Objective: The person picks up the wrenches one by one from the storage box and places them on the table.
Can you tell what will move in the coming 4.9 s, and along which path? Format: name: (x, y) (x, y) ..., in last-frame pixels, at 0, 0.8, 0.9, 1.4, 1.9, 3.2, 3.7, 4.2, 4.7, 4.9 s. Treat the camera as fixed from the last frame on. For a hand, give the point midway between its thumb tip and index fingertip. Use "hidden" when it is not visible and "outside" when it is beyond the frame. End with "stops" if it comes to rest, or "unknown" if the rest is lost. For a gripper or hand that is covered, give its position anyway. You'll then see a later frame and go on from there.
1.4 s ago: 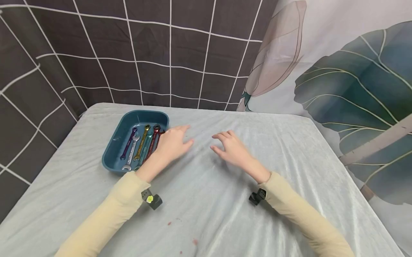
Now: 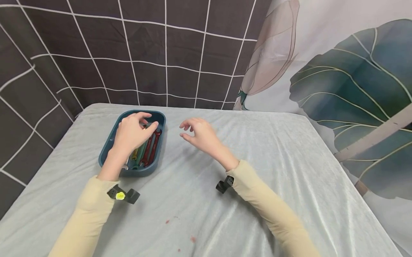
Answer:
left hand: (155, 119) (133, 115) (130, 114) (117, 116) (113, 124) (114, 131) stops
right hand: (183, 131) (166, 128) (163, 128) (154, 127) (148, 126) (144, 126) (140, 127) (137, 127) (134, 128) (132, 129)

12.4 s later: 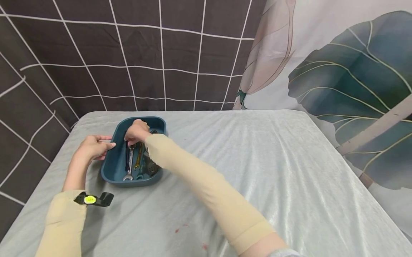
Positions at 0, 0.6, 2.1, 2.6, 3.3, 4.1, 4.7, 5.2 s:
purple wrench: hidden (130, 151) (137, 147) (143, 145) (155, 144) (168, 146) (171, 150) (170, 152)

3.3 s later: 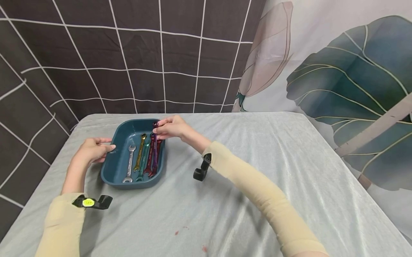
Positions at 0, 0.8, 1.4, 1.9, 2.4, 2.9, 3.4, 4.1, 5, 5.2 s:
purple wrench: (155, 146) (168, 148) (170, 152) (170, 154) stops
right hand: (156, 130) (168, 132) (171, 137) (172, 140) (172, 142) (173, 143) (173, 143) (174, 144) (176, 142) (176, 140)

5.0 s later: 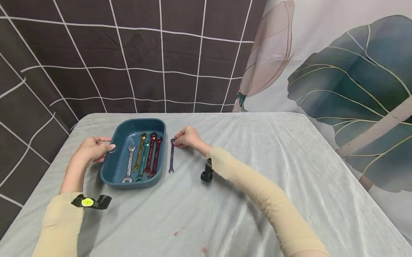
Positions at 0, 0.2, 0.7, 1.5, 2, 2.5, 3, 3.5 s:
right hand: (176, 142) (176, 140) (172, 137) (168, 132) (160, 130) (150, 133) (138, 141) (133, 145)

